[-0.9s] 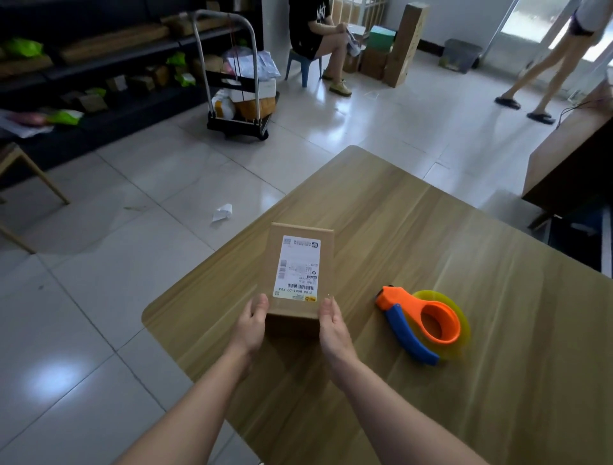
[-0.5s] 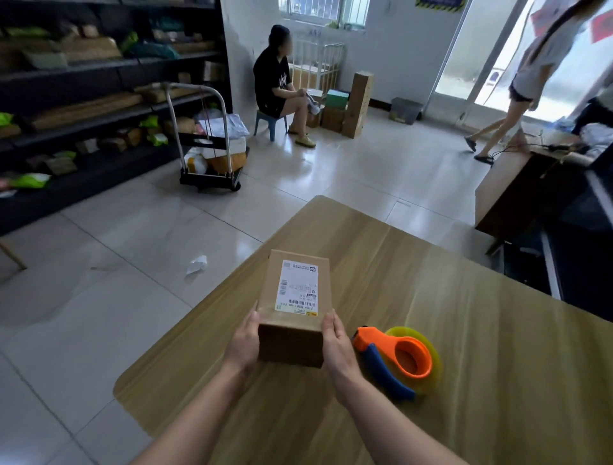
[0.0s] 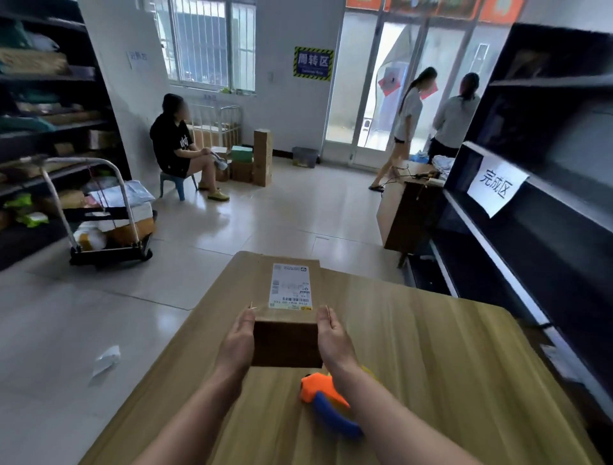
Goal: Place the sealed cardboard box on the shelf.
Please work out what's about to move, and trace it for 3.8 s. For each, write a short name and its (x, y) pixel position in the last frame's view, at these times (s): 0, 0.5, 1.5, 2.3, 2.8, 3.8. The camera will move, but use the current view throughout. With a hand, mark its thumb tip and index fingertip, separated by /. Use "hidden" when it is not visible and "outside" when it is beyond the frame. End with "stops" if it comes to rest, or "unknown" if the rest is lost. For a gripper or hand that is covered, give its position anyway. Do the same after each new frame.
sealed cardboard box with white label: (287, 312) (370, 308) outside hidden hidden hidden
left hand: (247, 306)/(252, 303) (330, 296)/(338, 302) outside unknown
right hand: (323, 305)/(327, 302) (413, 305)/(412, 302) outside unknown

